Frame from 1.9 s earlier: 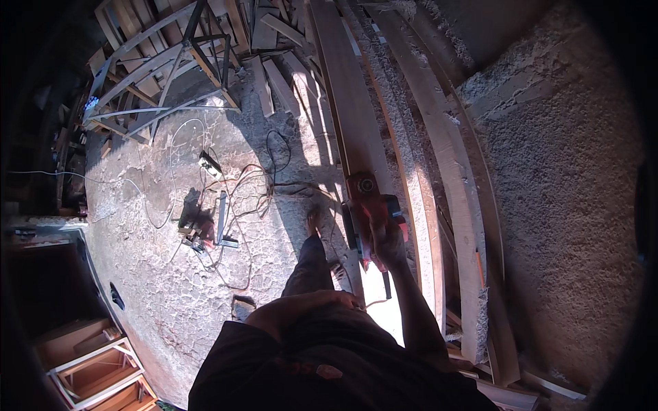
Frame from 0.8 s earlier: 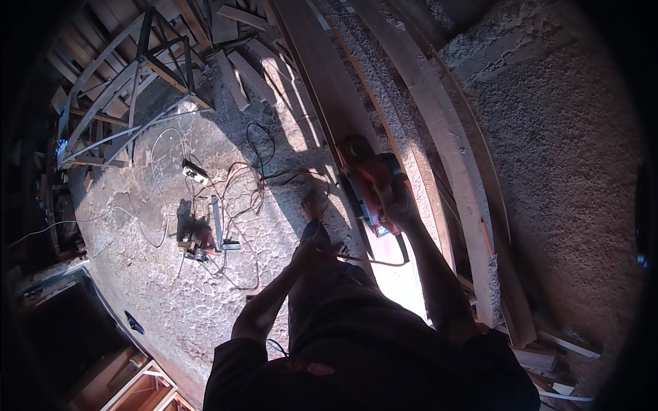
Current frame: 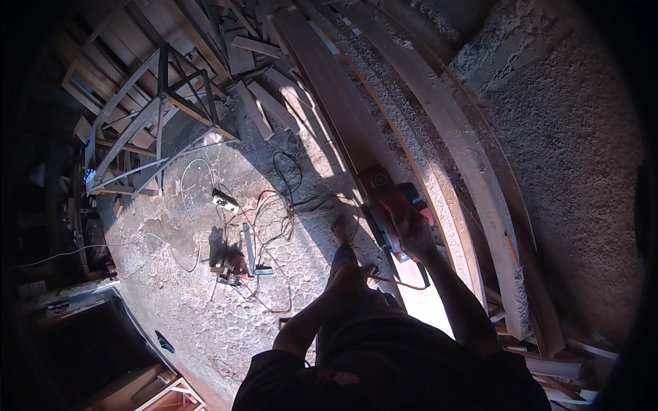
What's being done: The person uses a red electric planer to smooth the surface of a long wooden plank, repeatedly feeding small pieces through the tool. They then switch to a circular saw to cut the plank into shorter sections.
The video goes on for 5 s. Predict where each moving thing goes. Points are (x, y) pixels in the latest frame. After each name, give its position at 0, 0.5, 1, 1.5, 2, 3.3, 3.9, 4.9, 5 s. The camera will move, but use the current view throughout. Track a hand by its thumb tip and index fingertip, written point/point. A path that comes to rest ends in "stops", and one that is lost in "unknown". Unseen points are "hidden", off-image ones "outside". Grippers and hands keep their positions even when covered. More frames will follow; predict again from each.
red electric planer: (395, 213) (364, 154) (332, 91) (343, 80) (445, 296) (437, 293) stops
long wooden plank: (347, 134) (347, 134) (347, 134) (347, 134) (359, 136) (364, 101) (338, 115) (354, 184) (352, 182)
planer power cord: (391, 282) (373, 247) (351, 195) (338, 195) hidden hidden hidden hidden hidden
left hand: (369, 278)/(370, 267) (359, 263)/(358, 260) (345, 236)/(344, 238) (322, 243)/(324, 235) (404, 227)/(368, 213) (311, 152)/(333, 111) (282, 173)/(300, 145) (348, 210)/(345, 197) (369, 222)/(334, 203)
right hand: (392, 214)/(394, 206) (356, 137)/(355, 137) (317, 65)/(316, 76) (341, 86)/(344, 86) (455, 306)/(448, 300) (438, 288)/(432, 287) (436, 292)/(430, 293) (434, 300)/(429, 299) (435, 301)/(431, 297)

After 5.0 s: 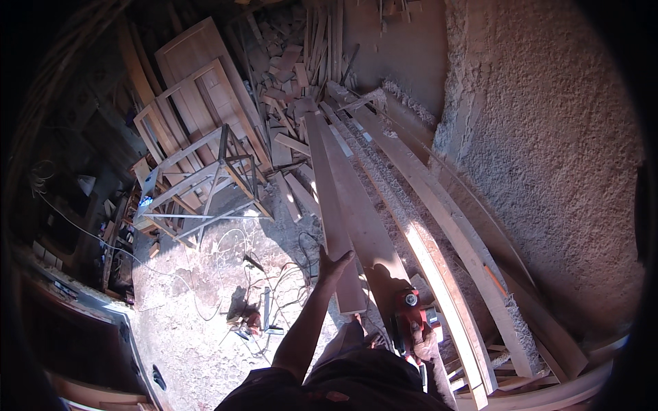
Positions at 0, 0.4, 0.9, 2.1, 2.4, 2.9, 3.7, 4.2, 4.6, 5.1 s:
red electric planer: (415, 322) (416, 316) (414, 318) (415, 317) (426, 329) (410, 312) (391, 312) (394, 315) (393, 313) (384, 290)
long wooden plank: (332, 211) (343, 222) (323, 172) (354, 211) (357, 218) (357, 216) (357, 225) stops
left hand: (351, 251)/(330, 243) (369, 281)/(346, 259) (295, 168)/(315, 163) (376, 257)/(367, 248) (382, 276)/(367, 261) (372, 244)/(365, 241) (384, 284)/(366, 281) (385, 293)/(363, 287) (385, 293)/(362, 285) (376, 264)/(353, 265)
right hand: (413, 324)/(415, 328) (415, 319)/(412, 324) (414, 314)/(413, 315) (419, 316)/(417, 327) (435, 327)/(431, 337) (416, 325)/(417, 328) (390, 316)/(394, 316) (390, 322)/(393, 325) (389, 322)/(394, 321) (377, 288)/(380, 292)

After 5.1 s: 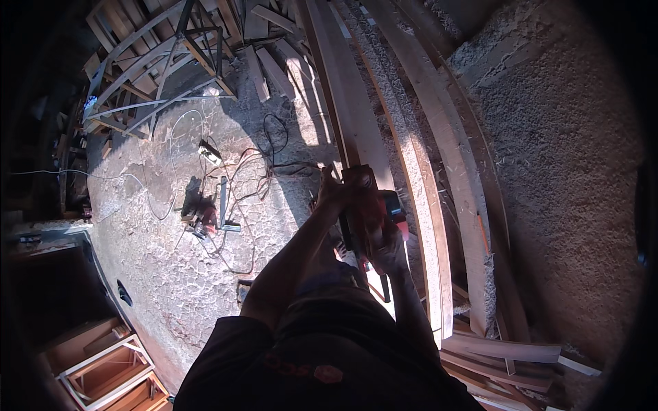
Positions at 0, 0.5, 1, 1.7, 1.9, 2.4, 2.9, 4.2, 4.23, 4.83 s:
red electric planer: (370, 214) (360, 169) (342, 110) (331, 60) (317, 43) (317, 16) outside outside outside (408, 224)
long wooden plank: (334, 113) (334, 113) (334, 113) (334, 113) (334, 113) (330, 112) (329, 107) (330, 101) (336, 107) (332, 97)
planer power cord: (366, 279) (358, 246) (352, 220) (336, 153) (328, 138) (322, 82) (303, 23) (296, 20) (303, 27) hidden
left hand: (364, 179)/(331, 168) (342, 212)/(344, 211) (344, 227)/(342, 226) (318, 139)/(326, 155) (318, 121)/(322, 135) (341, 69)/(317, 60) (344, 71)/(319, 54) (333, 74)/(317, 70) (330, 88)/(319, 85) (367, 183)/(348, 168)
right hand: (368, 218)/(366, 217) (357, 157)/(356, 161) (336, 93)/(337, 100) (324, 40)/(328, 53) (308, 24)/(309, 38) (310, 1)/(311, 10) outside outside outside/(314, 3) (422, 231)/(416, 222)

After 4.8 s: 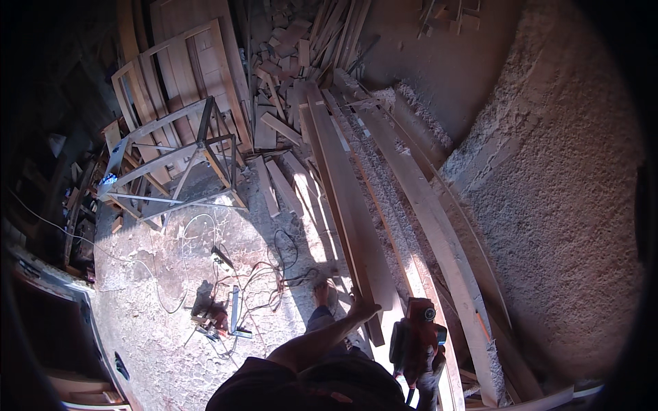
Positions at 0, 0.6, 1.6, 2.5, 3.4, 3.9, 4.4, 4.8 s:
red electric planer: (417, 341) (418, 364) (419, 369) (395, 337) (397, 362) (389, 337) (373, 266) (358, 221)
long wooden plank: (342, 216) (354, 156) (343, 173) (349, 227) (349, 237) (343, 231) (344, 216) (344, 216)
planer power cord: hidden hidden hidden (395, 394) (397, 397) (398, 398) (379, 342) (355, 298)
left hand: (379, 304)/(361, 291) (343, 176)/(365, 175) (340, 182)/(367, 190) (365, 268)/(356, 262) (370, 260)/(362, 257) (360, 262)/(358, 261) (368, 359)/(370, 355) (348, 307)/(344, 311)
right hand: (429, 345)/(424, 338) (426, 371)/(425, 357) (425, 372)/(421, 364) (399, 346)/(396, 342) (399, 378)/(398, 375) (393, 346)/(391, 344) (370, 250)/(366, 256) (352, 198)/(350, 213)

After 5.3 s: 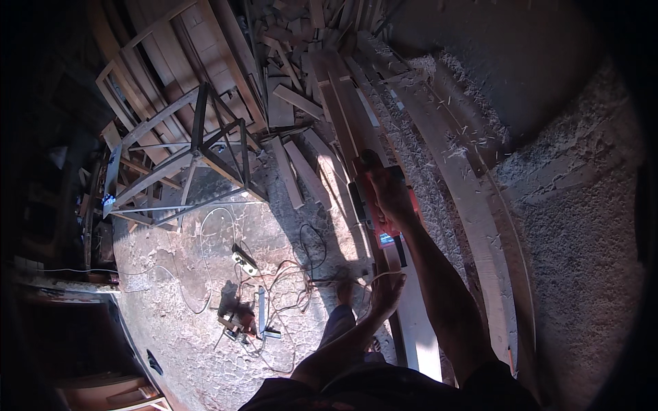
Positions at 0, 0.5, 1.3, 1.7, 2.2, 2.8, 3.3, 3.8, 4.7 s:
red electric planer: (381, 197) (363, 142) (337, 88) (331, 68) (359, 135) (447, 396) (439, 404) (432, 402) (432, 397)
long wooden plank: (376, 221) (369, 197) (357, 167) (354, 152) (364, 201) (390, 270) (412, 303) (400, 269) (412, 299)
planer power cord: (386, 274) (373, 223) (344, 148) (337, 121) (357, 203) hidden hidden hidden hidden
left hand: (404, 277)/(392, 267) (396, 213)/(368, 196) (387, 211)/(366, 189) (394, 218)/(368, 196) (394, 232)/(381, 210) (410, 336)/(388, 315) (414, 361)/(432, 336) (443, 378)/(472, 342) (422, 373)/(448, 336)
right hand: (372, 172)/(370, 186) (352, 117)/(354, 138) (325, 59)/(326, 77) (320, 41)/(320, 53) (364, 155)/(363, 149) (444, 410)/(439, 405) outside/(430, 405) outside/(427, 398) (425, 407)/(426, 395)

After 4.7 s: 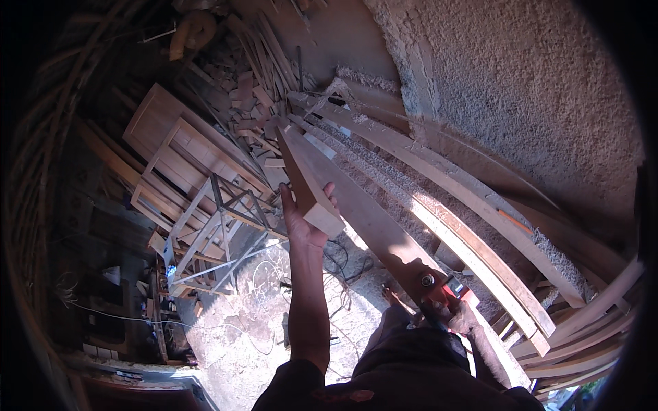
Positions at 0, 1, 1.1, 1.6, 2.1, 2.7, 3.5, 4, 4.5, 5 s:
red electric planer: (442, 295) (432, 297) (418, 299) (328, 318) (325, 348) (337, 390) (352, 384) (365, 398) stops
long wooden plank: (306, 185) (335, 216) (317, 220) (317, 220) hidden hidden hidden hidden hidden hidden
planer power cord: hidden hidden hidden (374, 326) (341, 390) hidden hidden (355, 364) (366, 366) (366, 366)
left hand: (286, 189)/(316, 180) (394, 257)/(380, 251) (394, 280)/(388, 275) (366, 363)/(368, 366) (377, 370)/(380, 375) (374, 372)/(375, 379) (374, 370)/(376, 379) (377, 384)/(381, 386) (373, 384)/(376, 386) (367, 381)/(370, 385)
right hand: (436, 305)/(439, 299) (448, 304)/(453, 305) (435, 305)/(442, 301) (341, 326)/(333, 313) (333, 345)/(328, 343) (345, 387)/(339, 386) (361, 382)/(355, 380) (375, 395)/(369, 395) (344, 353)/(342, 353) (331, 337)/(325, 339)

